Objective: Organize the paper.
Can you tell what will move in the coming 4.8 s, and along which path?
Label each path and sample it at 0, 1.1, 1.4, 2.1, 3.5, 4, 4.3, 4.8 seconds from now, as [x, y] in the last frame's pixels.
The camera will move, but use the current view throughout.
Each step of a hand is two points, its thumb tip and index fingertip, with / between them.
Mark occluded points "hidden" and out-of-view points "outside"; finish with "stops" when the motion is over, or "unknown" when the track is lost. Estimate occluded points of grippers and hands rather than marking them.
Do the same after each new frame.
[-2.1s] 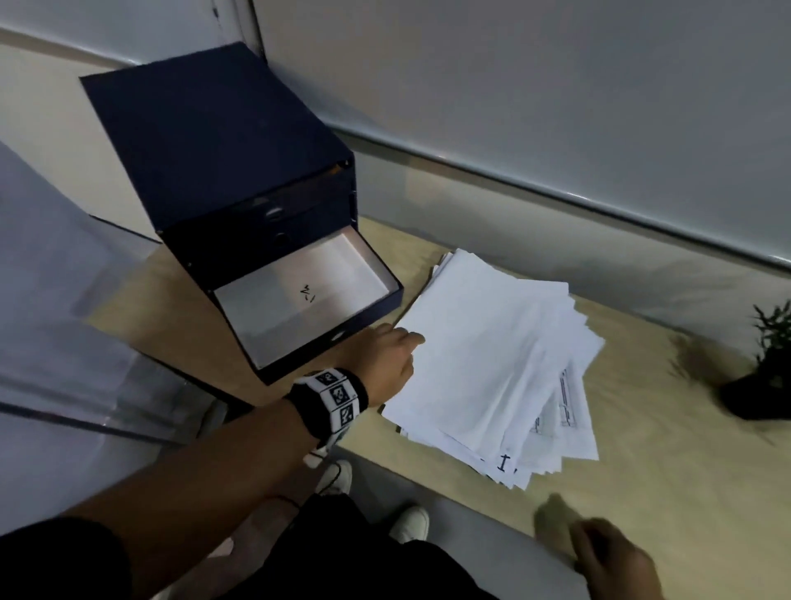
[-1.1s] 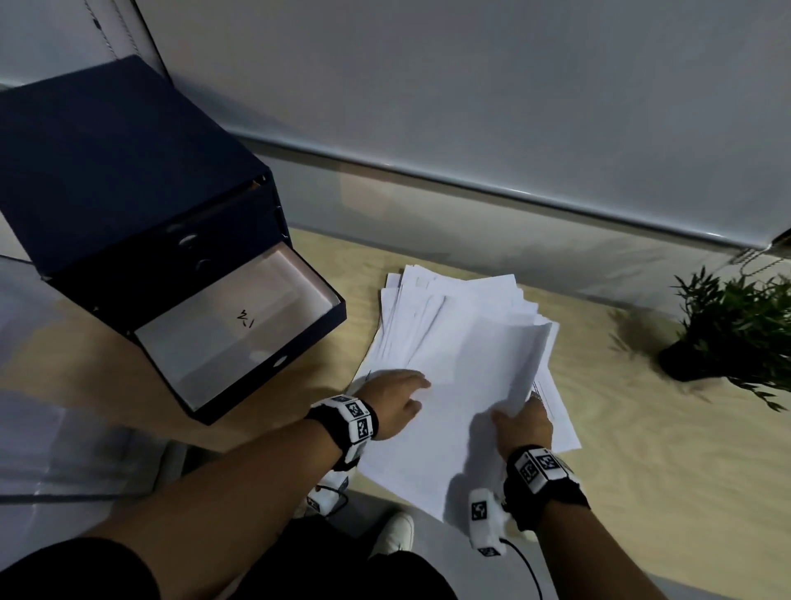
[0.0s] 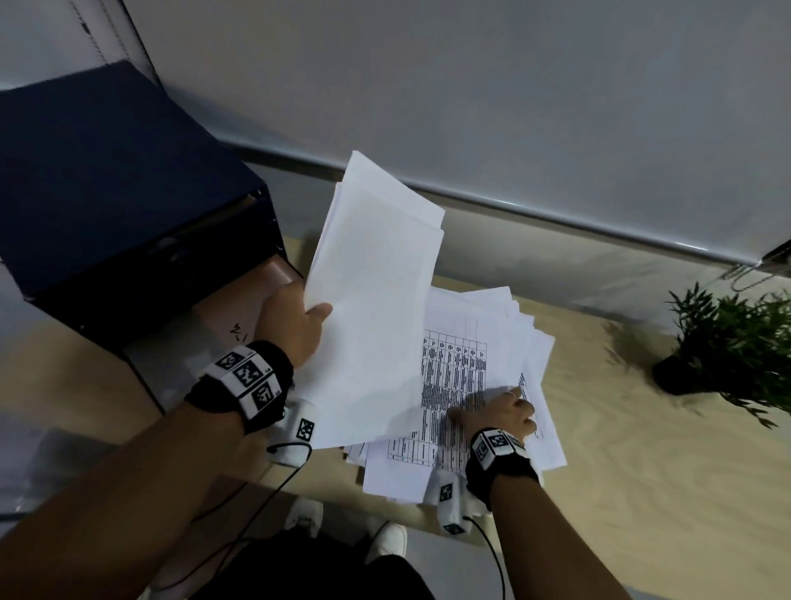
stack of white printed papers: [368, 309] [429, 386] [422, 389] [390, 351] [438, 395] [448, 332] [447, 308] [383, 269]
left hand: [325, 303]/[322, 293] [366, 355]/[359, 348] [373, 354]/[355, 348] [353, 332]/[349, 308] [380, 346]/[366, 359] [392, 307]/[378, 306] [390, 318]/[378, 305] [337, 277]/[320, 271]
right hand: [449, 409]/[524, 393] [524, 354]/[534, 371] [476, 389]/[474, 395] [464, 409]/[520, 382] [492, 400]/[504, 390] [481, 337]/[506, 320] [472, 332]/[490, 317] [463, 390]/[512, 376]

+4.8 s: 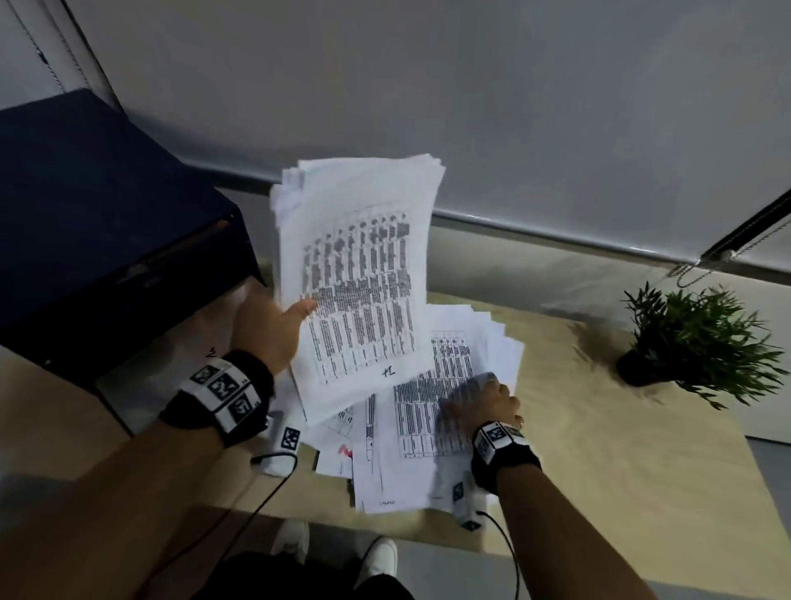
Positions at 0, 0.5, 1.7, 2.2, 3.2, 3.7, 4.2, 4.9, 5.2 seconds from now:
stack of white printed papers: [358, 285] [335, 283] [417, 394] [407, 401] [422, 324] [356, 269] [371, 347] [407, 408] [389, 391]
left hand: [314, 295]/[297, 290] [292, 295]/[280, 294] [342, 353]/[333, 359] [362, 372]/[322, 367] [378, 345]/[361, 346] [318, 288]/[289, 306] [335, 343]/[303, 349] [346, 363]/[331, 372] [351, 370]/[337, 345]
right hand: [443, 397]/[488, 381] [438, 408]/[459, 404] [481, 377]/[490, 365] [457, 417]/[450, 404] [443, 331]/[464, 320] [446, 421]/[478, 405] [535, 368]/[544, 368] [468, 399]/[476, 384] [462, 416]/[495, 411]

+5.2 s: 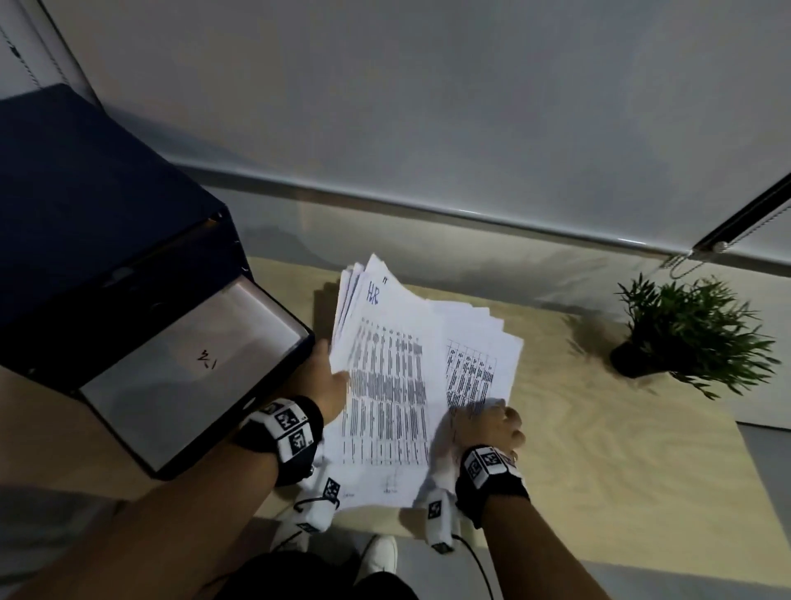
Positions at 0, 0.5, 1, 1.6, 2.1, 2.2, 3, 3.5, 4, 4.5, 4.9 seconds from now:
stack of white printed papers: [386, 390] [322, 317] [369, 372] [412, 403] [407, 359] [423, 330] [370, 282] [341, 269] [314, 262] [305, 267] [369, 334]
left hand: [347, 370]/[332, 345] [277, 314]/[266, 290] [327, 361]/[315, 337] [340, 360]/[330, 365] [355, 346]/[352, 319] [358, 321]/[356, 299] [323, 292]/[301, 308] [297, 288]/[272, 308] [271, 284]/[244, 311] [263, 289]/[245, 312] [331, 329]/[309, 343]
right hand: [460, 412]/[492, 406] [435, 407]/[492, 383] [526, 333]/[539, 337] [477, 393]/[479, 387] [447, 364]/[481, 340] [465, 330]/[479, 324] [462, 402]/[489, 383] [424, 402]/[472, 394] [429, 403]/[476, 391] [453, 405]/[465, 397] [544, 362]/[547, 367]

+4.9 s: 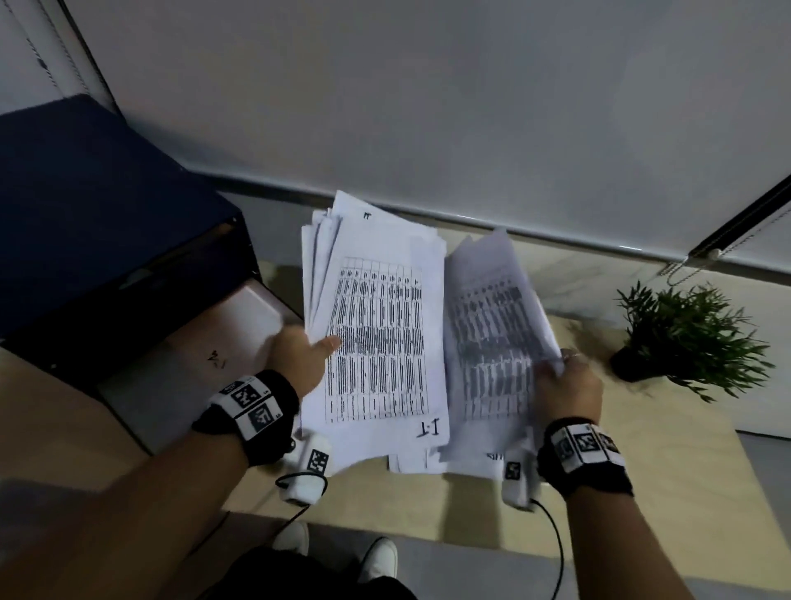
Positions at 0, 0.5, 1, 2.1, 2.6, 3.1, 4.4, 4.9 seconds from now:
stack of white printed papers: [374, 336] [396, 418] [403, 396] [399, 317] [369, 273] [358, 274] [408, 400] [406, 398]
left hand: [338, 331]/[316, 344] [381, 384]/[346, 402] [363, 379]/[346, 367] [355, 320]/[334, 290] [330, 278]/[308, 261] [327, 274]/[307, 280] [351, 363]/[339, 371] [372, 373]/[331, 357]
right hand: [545, 364]/[548, 370] [540, 360]/[548, 366] [448, 418]/[461, 405] [442, 320]/[456, 297] [484, 409]/[528, 411] [446, 395]/[506, 385] [475, 413]/[469, 400] [447, 404]/[440, 375]

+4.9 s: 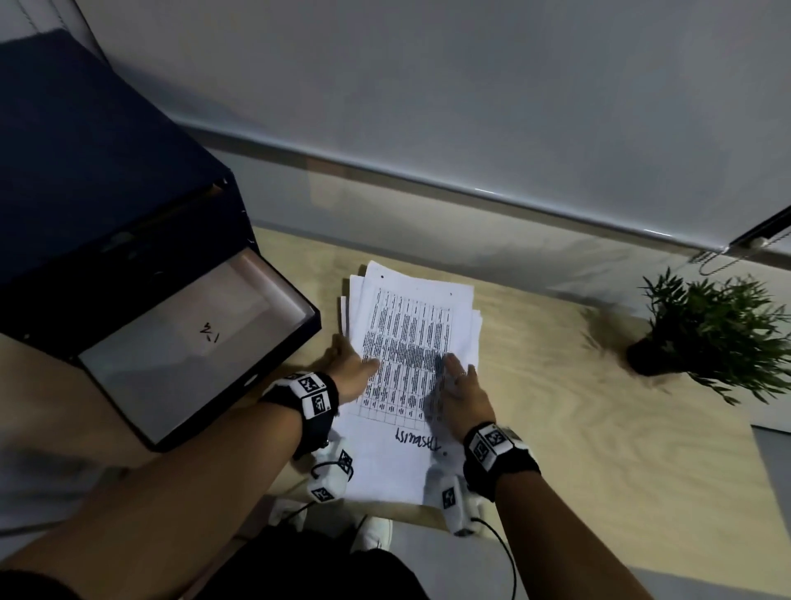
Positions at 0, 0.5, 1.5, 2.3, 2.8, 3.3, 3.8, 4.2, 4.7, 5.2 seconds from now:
stack of white printed papers: [408, 381] [406, 378] [445, 321] [438, 314] [431, 318] [433, 313] [435, 318] [431, 317] [433, 322] [425, 315]
left hand: [373, 353]/[331, 333] [364, 360]/[341, 339] [384, 294]/[381, 277] [372, 238]/[346, 191] [374, 211]/[381, 214] [370, 212]/[383, 208] [375, 201]/[370, 209] [396, 210]/[393, 199] [392, 225]/[378, 199] [388, 211]/[381, 210]
right hand: [450, 390]/[444, 359] [452, 376]/[460, 374] [479, 336]/[495, 335] [509, 301]/[546, 276] [526, 262]/[532, 259] [530, 259]/[528, 254] [536, 256]/[540, 266] [530, 269]/[549, 260] [533, 289]/[579, 271] [550, 276]/[550, 280]

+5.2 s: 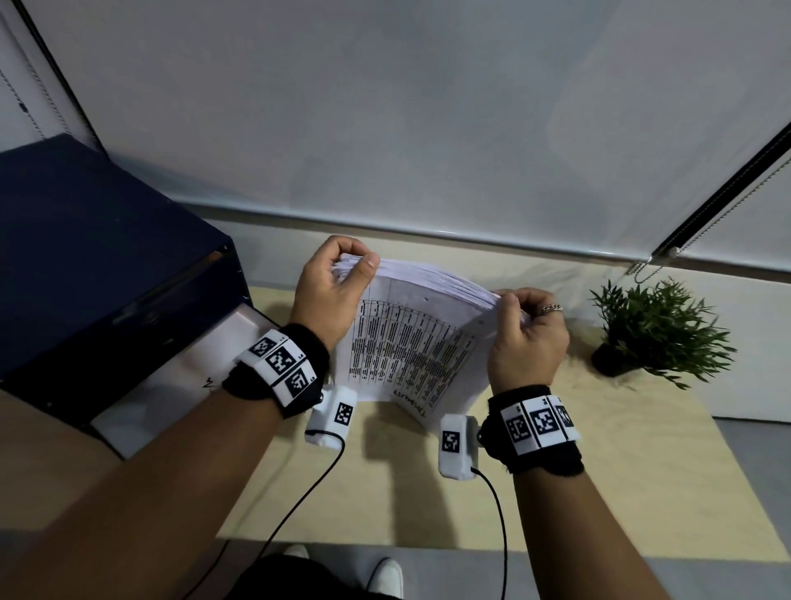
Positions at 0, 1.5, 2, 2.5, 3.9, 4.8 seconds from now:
stack of white printed papers: [414, 338] [422, 340] [420, 339] [421, 338] [419, 322] [423, 380]
left hand: [373, 256]/[367, 256] [367, 261]/[364, 254] [392, 274]/[379, 260] [385, 262]/[380, 262] [389, 272]/[389, 264] [349, 350]/[344, 340]
right hand: [509, 294]/[510, 296] [502, 294]/[511, 282] [510, 291]/[515, 281] [527, 301]/[527, 290] [478, 301]/[534, 263] [500, 381]/[512, 377]

